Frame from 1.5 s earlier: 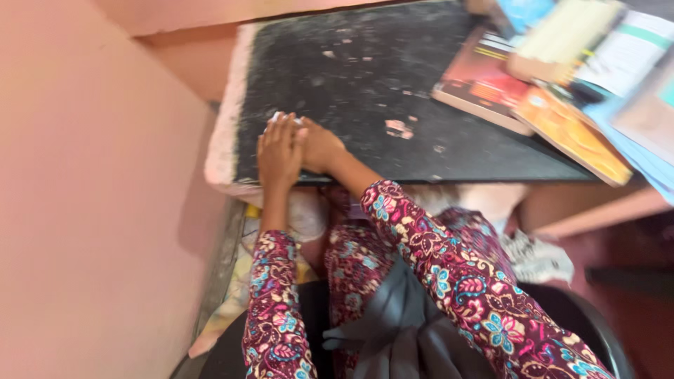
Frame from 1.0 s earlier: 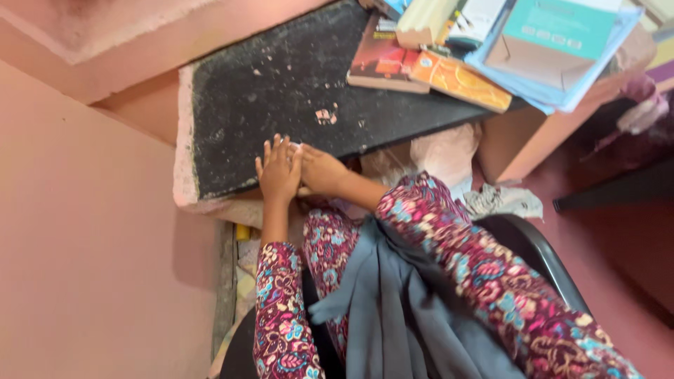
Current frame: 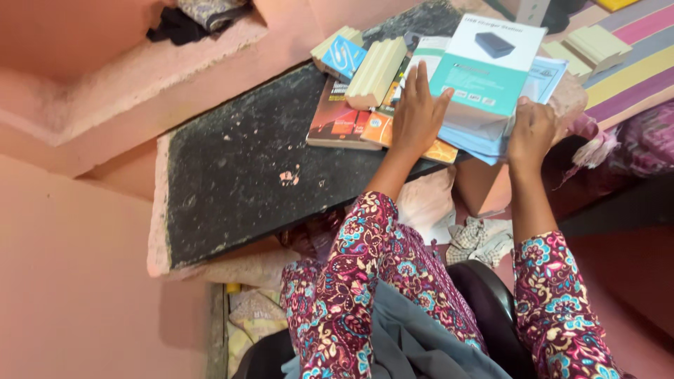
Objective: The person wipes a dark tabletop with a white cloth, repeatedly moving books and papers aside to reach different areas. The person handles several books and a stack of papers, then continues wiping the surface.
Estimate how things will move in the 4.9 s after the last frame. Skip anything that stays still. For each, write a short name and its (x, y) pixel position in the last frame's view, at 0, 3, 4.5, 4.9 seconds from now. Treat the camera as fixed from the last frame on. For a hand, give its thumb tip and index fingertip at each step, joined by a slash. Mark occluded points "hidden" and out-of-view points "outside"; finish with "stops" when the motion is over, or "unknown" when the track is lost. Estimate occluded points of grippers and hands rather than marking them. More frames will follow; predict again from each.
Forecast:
white and teal charger box: (487, 72) (275, 141) (178, 149) (178, 149)
white and blue cable box: (427, 58) hidden (425, 79) (416, 83)
left hand: (452, 90)/(422, 59) (224, 213)/(214, 194) (266, 202)/(247, 189) (266, 199)/(247, 186)
right hand: (525, 104)/(521, 109) (276, 137)/(279, 139) (426, 71)/(439, 68) (428, 87)/(432, 82)

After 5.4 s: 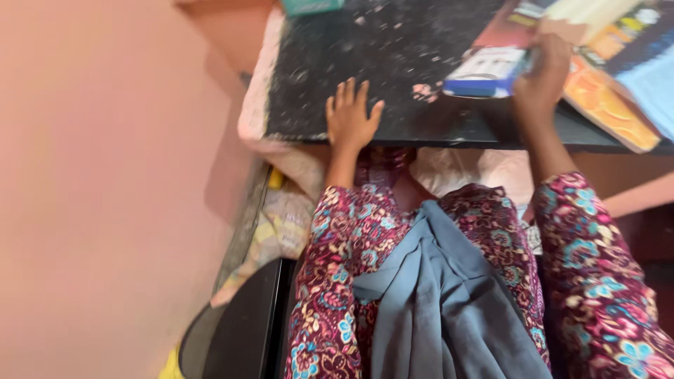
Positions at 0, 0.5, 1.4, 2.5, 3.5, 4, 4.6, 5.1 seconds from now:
small white cloth: hidden hidden hidden outside (494, 23) (580, 41) hidden hidden
white and blue cable box: (487, 72) (389, 81) (356, 51) outside stops
small blue box: hidden hidden hidden hidden hidden (577, 21) outside (570, 6)
left hand: (381, 104)/(364, 82) (362, 108)/(344, 68) (373, 92)/(342, 52) (366, 58)/(354, 40) (376, 63)/(367, 43) (383, 63)/(377, 43) stops
right hand: (529, 68)/(531, 56) (449, 57)/(441, 55) (385, 42)/(393, 44) (365, 11)/outside (413, 1)/(411, 9) (607, 38)/(660, 20) (556, 35)/outside (547, 25)/outside

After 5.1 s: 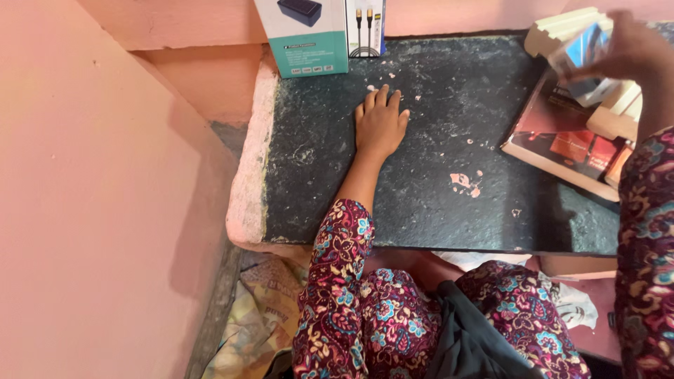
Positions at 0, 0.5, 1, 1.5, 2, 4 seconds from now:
small white cloth: hidden (461, 104) (438, 83) (428, 90) (417, 99) hidden
small blue box: (586, 61) (437, 70) (397, 82) (396, 72) (382, 88) hidden
left hand: (407, 113)/(397, 92) (420, 115)/(389, 67) (412, 111)/(387, 68) (401, 120)/(381, 71) (381, 109)/(366, 72) (403, 110)/(393, 92)
right hand: (566, 78)/(613, 18) (468, 44)/(440, 55) (420, 73)/(427, 72) (386, 106)/(414, 53) (403, 102)/(411, 87) unknown

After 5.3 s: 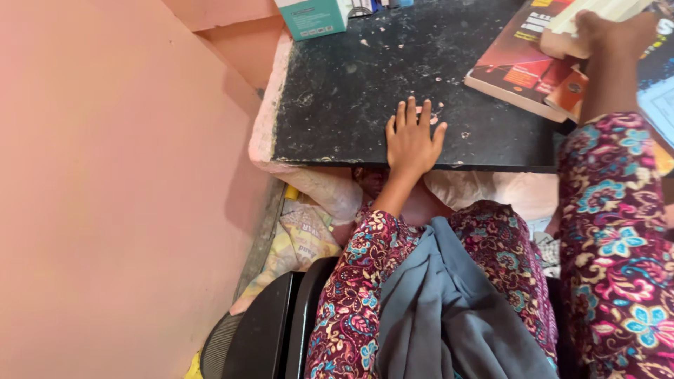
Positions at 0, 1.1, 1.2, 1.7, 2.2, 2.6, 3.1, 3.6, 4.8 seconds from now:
small white cloth: hidden (474, 107) (461, 103) (437, 68) (444, 27) (449, 12) (448, 7) (451, 1) hidden
cream grooved block: (590, 23) (439, 93) (428, 91) (408, 60) (419, 19) outside outside outside outside
left hand: (444, 128)/(427, 103) (416, 129)/(401, 87) (416, 126)/(406, 87) (398, 86)/(390, 66) (405, 55)/(403, 26) (417, 28)/(411, 3) (422, 18)/(414, 14) (418, 15)/(417, 12) (426, 64)/(413, 43)
right hand: (586, 19)/(621, 15) (448, 111)/(460, 90) (436, 110)/(444, 89) (417, 75)/(424, 57) (439, 36)/(444, 16) (446, 23)/(456, 5) (441, 14)/outside (444, 11)/outside (429, 63)/(430, 44)

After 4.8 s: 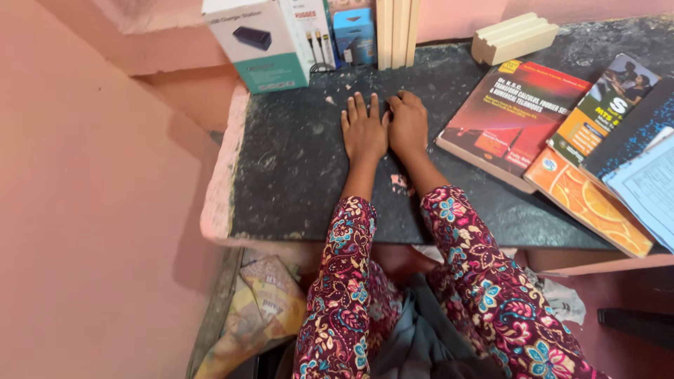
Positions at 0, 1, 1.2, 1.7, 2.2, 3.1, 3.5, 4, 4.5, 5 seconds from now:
small white cloth: hidden hidden hidden (505, 82) (518, 63) (474, 48) (461, 51) (445, 90) (446, 116) (446, 149)
cream grooved block: (514, 38) (514, 38) (514, 38) (514, 38) (514, 52) (447, 50) (432, 55) (420, 60) (430, 73) (430, 73)
left hand: (387, 114)/(372, 93) (406, 184)/(384, 157) (411, 187)/(387, 158) (416, 179)/(393, 147) (423, 175)/(403, 142) (420, 166)/(399, 134) (419, 167)/(399, 135) (419, 167)/(399, 137) (414, 169)/(396, 142) (415, 200)/(401, 168)
right hand: (390, 113)/(390, 96) (425, 150)/(417, 148) (477, 96)/(473, 95) (519, 51)/(524, 65) (525, 38)/(542, 46) (466, 56)/(470, 45) (453, 61)/(461, 36) (440, 68)/(449, 57) (459, 81)/(462, 65) (447, 145)/(450, 124)

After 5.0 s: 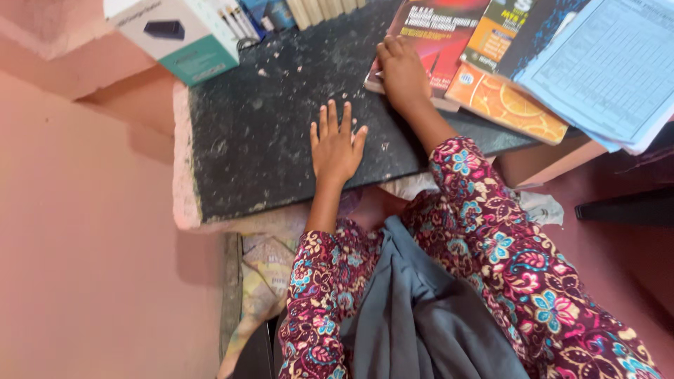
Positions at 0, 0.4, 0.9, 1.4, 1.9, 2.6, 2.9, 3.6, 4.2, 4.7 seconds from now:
small white cloth: (384, 76) (386, 104) (425, 139) (421, 148) (417, 146) (429, 134) (434, 122) (450, 124) (457, 120) (442, 121)
red textbook: (434, 44) (434, 44) (434, 44) (434, 44) (425, 47) (417, 55) (418, 48) (429, 39) (412, 44) (399, 49)
left hand: (363, 130)/(344, 104) (362, 140)/(342, 115) (365, 134)/(349, 110) (380, 81)/(359, 81) (393, 84)/(373, 84) (400, 103)/(379, 77) (400, 104)/(384, 77) (398, 92)/(389, 84) (386, 93)/(370, 90) (386, 89)/(338, 75)
right hand: (383, 71)/(379, 48) (386, 96)/(384, 76) (429, 153)/(423, 122) (424, 162)/(415, 127) (417, 161)/(412, 126) (419, 142)/(432, 120) (427, 128)/(436, 115) (443, 127)/(448, 117) (445, 124)/(444, 122) (435, 121)/(438, 116)

